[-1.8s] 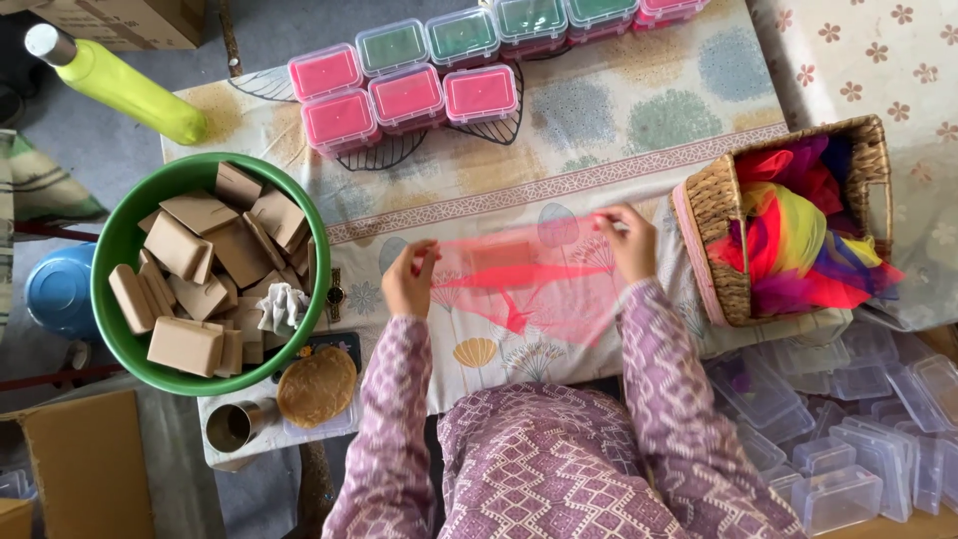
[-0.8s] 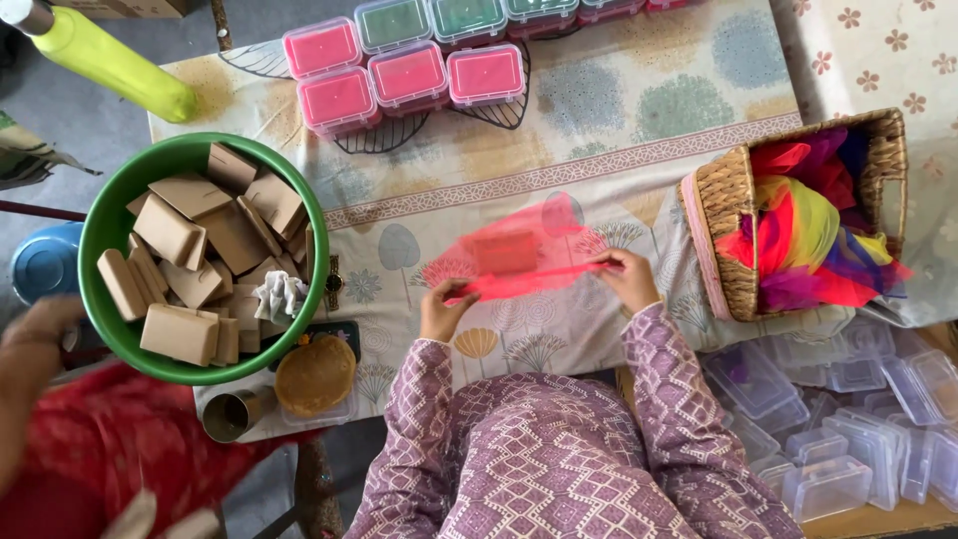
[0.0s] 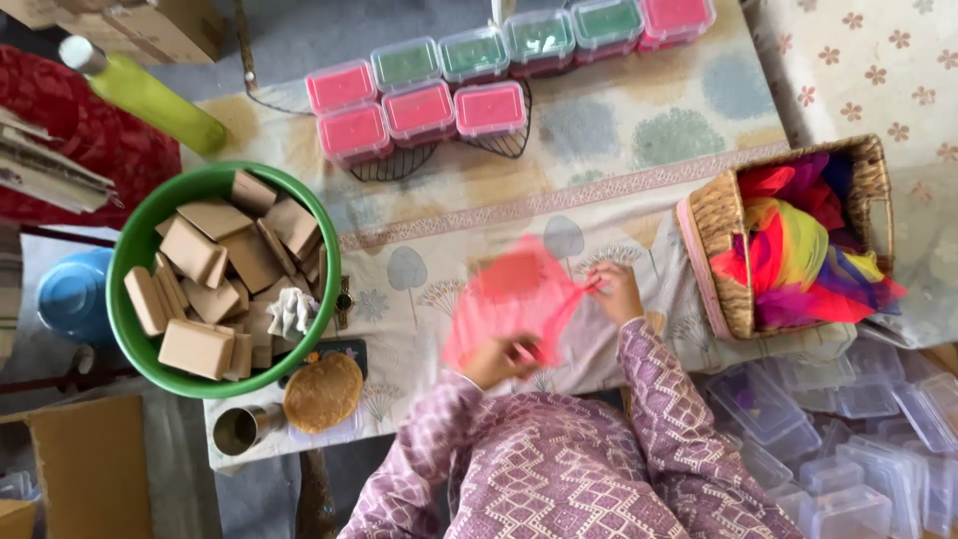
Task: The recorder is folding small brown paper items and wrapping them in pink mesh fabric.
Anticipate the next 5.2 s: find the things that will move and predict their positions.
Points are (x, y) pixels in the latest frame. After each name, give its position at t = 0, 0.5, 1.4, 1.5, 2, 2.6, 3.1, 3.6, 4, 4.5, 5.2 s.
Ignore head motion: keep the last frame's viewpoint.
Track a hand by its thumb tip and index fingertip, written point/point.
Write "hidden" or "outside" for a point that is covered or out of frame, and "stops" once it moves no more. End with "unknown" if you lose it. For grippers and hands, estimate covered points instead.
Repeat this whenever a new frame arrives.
pink mesh fabric: (512, 304) (544, 330) (514, 270) (501, 267) (502, 260) (485, 256) (487, 264) (496, 266) (478, 271) (491, 274) (496, 250)
folded brown paper item: (509, 274) (509, 274) (509, 274) (509, 274) (509, 274) (509, 274) (501, 273) (508, 273) (572, 279) (609, 285) (518, 273)
left hand: (535, 369)/(542, 342) (500, 311)/(494, 299) (455, 285)/(451, 276) (447, 278)/(443, 269) (472, 290)/(466, 278) (499, 302)/(484, 283) (482, 293)/(464, 272) (490, 294)/(474, 275) (525, 327)/(504, 283) (547, 336)/(532, 290) (554, 358)/(556, 321)
right hand: (584, 288)/(586, 285) (595, 289)/(594, 286) (567, 219)/(553, 203) (558, 223)/(552, 193) (545, 266)/(563, 250) (539, 274)/(544, 273) (540, 281)/(538, 268) (528, 280)/(535, 277) (587, 286)/(595, 284) (629, 281)/(635, 279) (542, 274)/(542, 269)

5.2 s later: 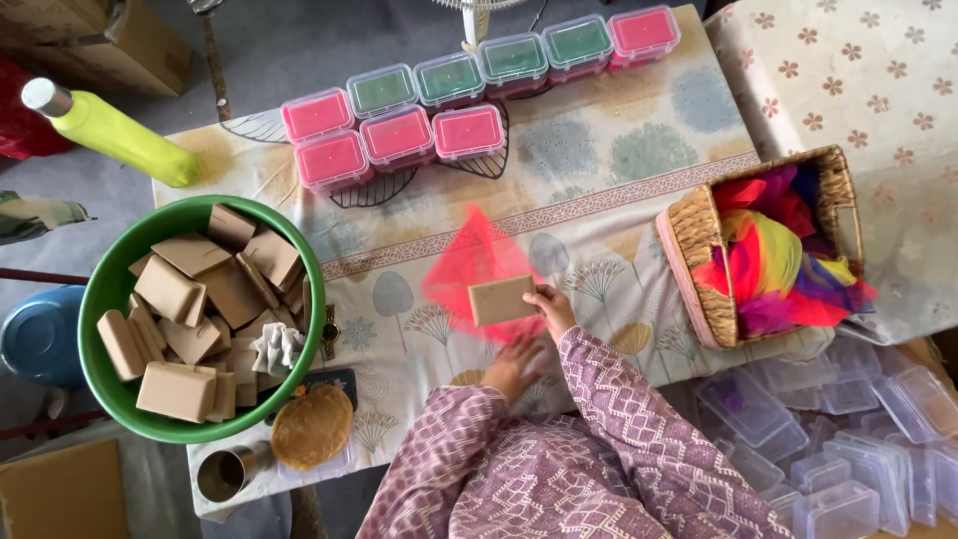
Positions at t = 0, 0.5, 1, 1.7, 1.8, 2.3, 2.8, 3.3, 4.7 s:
pink mesh fabric: (479, 275) (468, 270) (471, 263) (472, 287) (473, 289) (472, 304) (477, 299) (489, 307) (487, 295)
left hand: (544, 380)/(544, 342) (463, 325)/(441, 306) (475, 299)/(437, 284) (436, 367)/(428, 360) (437, 370)/(427, 362) (443, 399)/(438, 390) (438, 392)/(439, 385) (436, 396)/(434, 386) (512, 344)/(500, 299)
right hand: (526, 297)/(526, 291) (527, 296)/(529, 290) (519, 298)/(525, 293) (520, 302)/(526, 297) (521, 302)/(525, 296) (526, 309)/(536, 299) (561, 333)/(561, 320) (574, 355)/(579, 349) (551, 304)/(556, 294)

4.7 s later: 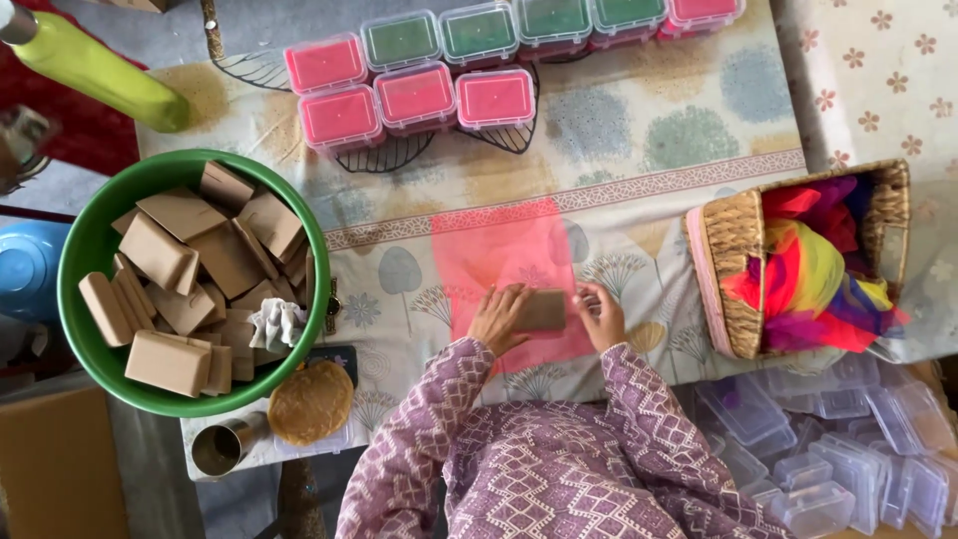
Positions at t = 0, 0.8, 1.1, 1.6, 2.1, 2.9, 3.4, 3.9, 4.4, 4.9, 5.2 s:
left hand: (530, 335)/(523, 288) (523, 339)/(519, 294) (515, 343)/(510, 300) (455, 283)/(427, 265) (454, 266)/(447, 257) (500, 360)/(497, 345) (497, 345)/(493, 344) (505, 336)/(510, 326) (503, 323)/(498, 317) (504, 329)/(505, 318) (521, 330)/(519, 307)
right hand: (576, 296)/(581, 285) (564, 318)/(572, 296) (561, 313)/(565, 297) (579, 273)/(583, 263) (563, 251)/(574, 249) (555, 341)/(565, 323) (559, 327)/(563, 321) (563, 325)/(567, 319) (540, 336)/(546, 304) (544, 311)/(552, 306) (546, 304)/(551, 292)

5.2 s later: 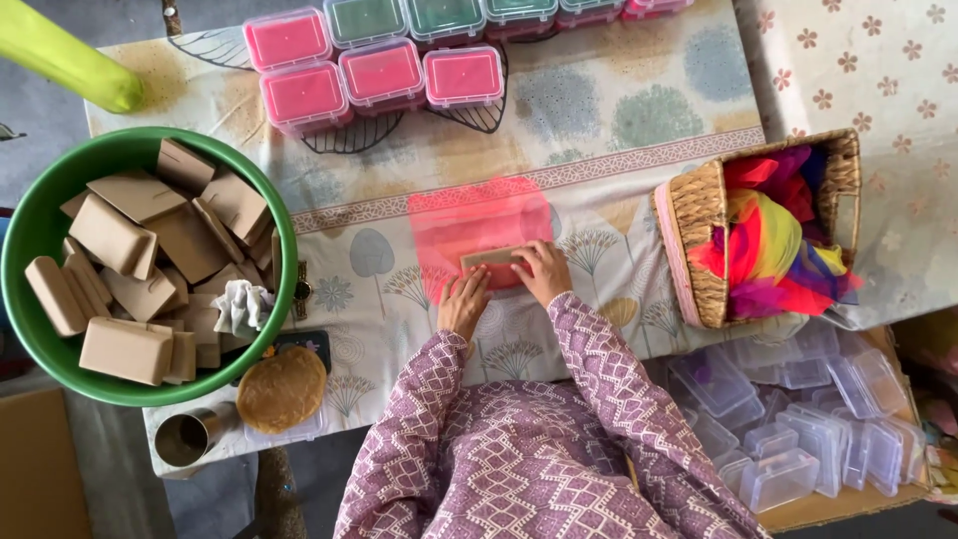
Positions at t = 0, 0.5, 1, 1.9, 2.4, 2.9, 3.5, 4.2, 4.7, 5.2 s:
pink mesh fabric: (482, 237) (482, 233) (483, 237) (484, 238) (482, 251) (486, 258) (489, 267) (487, 261) stops
folded brown paper item: (493, 264) (490, 263) (493, 270) (498, 285) (498, 289) (498, 291) (501, 296) (500, 292) (509, 281) (497, 270)
left hand: (489, 294)/(486, 271) (477, 291)/(484, 266) (483, 296)/(479, 253) (484, 297)/(482, 268) (481, 292)/(470, 268) (477, 286)/(466, 270) (440, 304)/(431, 290) (487, 315)/(482, 278) (495, 298)/(481, 268) (475, 281)/(458, 271)
right hand: (512, 267)/(517, 255) (517, 292)/(502, 267) (510, 303)/(501, 270) (520, 282)/(501, 265) (508, 283)/(515, 256) (511, 279)/(516, 254) (553, 261)/(553, 251) (515, 308)/(504, 270) (518, 284)/(514, 250) (514, 261)/(527, 242)

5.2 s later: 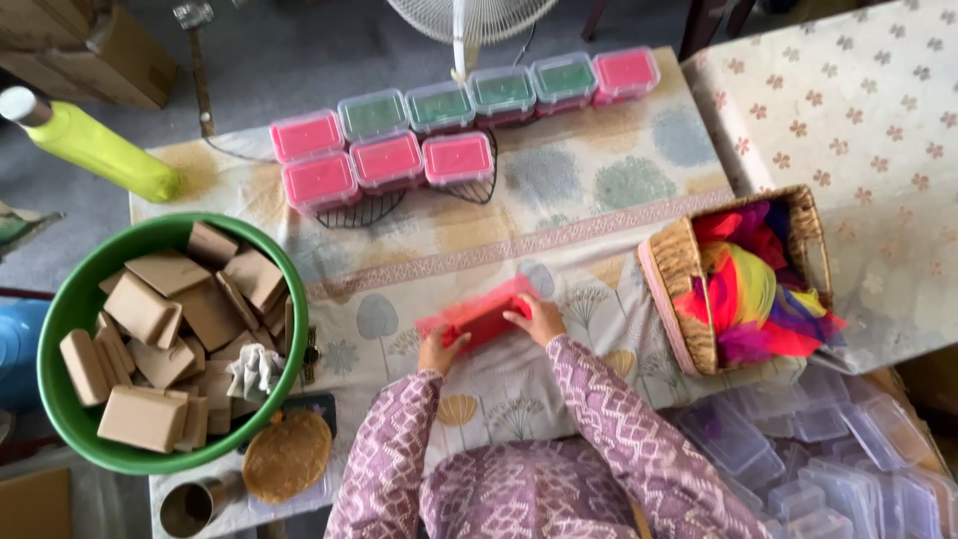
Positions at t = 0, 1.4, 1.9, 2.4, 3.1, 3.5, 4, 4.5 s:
pink mesh fabric: (481, 313) (477, 328) (478, 328) (478, 309) (480, 330) (495, 339) (490, 342) (478, 336)
folded brown paper item: (484, 319) (478, 329) (478, 328) (481, 312) (478, 329) (486, 329) (483, 338) (475, 335)
left hand: (468, 335)/(452, 327) (476, 351)/(471, 312) (467, 340)/(459, 318) (467, 313)/(474, 312) (457, 302)/(457, 297) (493, 358)/(493, 313) (462, 345)/(481, 318) (465, 351)/(474, 332)
right hand: (503, 314)/(515, 296) (498, 339)/(484, 309) (503, 338)/(497, 323) (495, 325)/(488, 327) (492, 338)/(486, 337) (497, 336)/(494, 340) (500, 348)/(491, 330) (506, 314)/(498, 297)

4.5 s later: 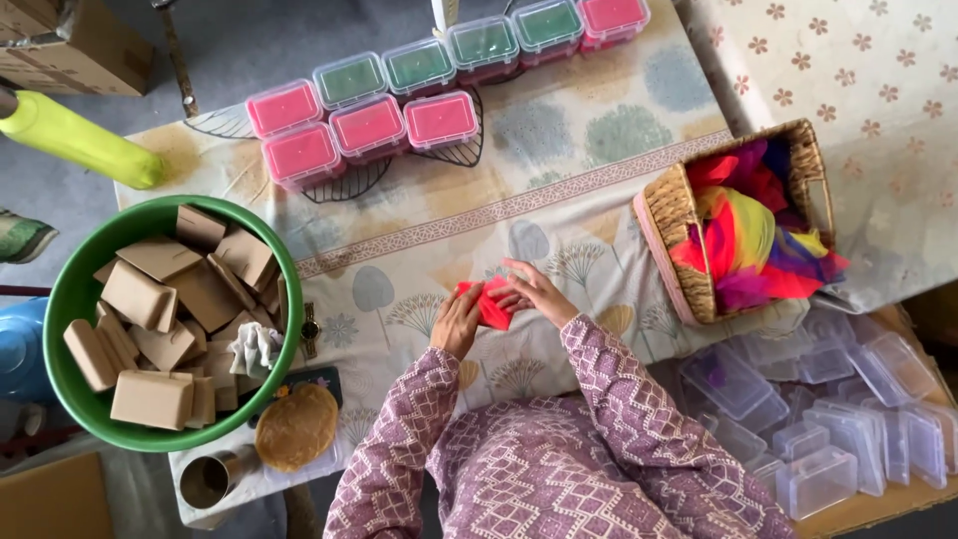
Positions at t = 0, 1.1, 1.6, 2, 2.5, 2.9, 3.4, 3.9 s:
pink mesh fabric: (488, 302) (458, 282) (455, 279) (446, 278) (418, 285) stops
folded brown paper item: (485, 302) (458, 282) (455, 279) (446, 278) (418, 285) stops
left hand: (473, 317)/(481, 297) (459, 282)/(454, 278) (462, 279)/(432, 275) (511, 300)/(480, 270) (488, 339)/(491, 332) (491, 348)/(491, 342) (494, 344)/(492, 339) (487, 361)/(488, 354)
right hand: (511, 276)/(503, 262) (552, 282)/(561, 257) (515, 328)/(517, 311) (528, 326)/(527, 320) (671, 368)/(658, 378) (683, 392)/(677, 393) (722, 399)/(727, 400) (737, 324)/(767, 331)

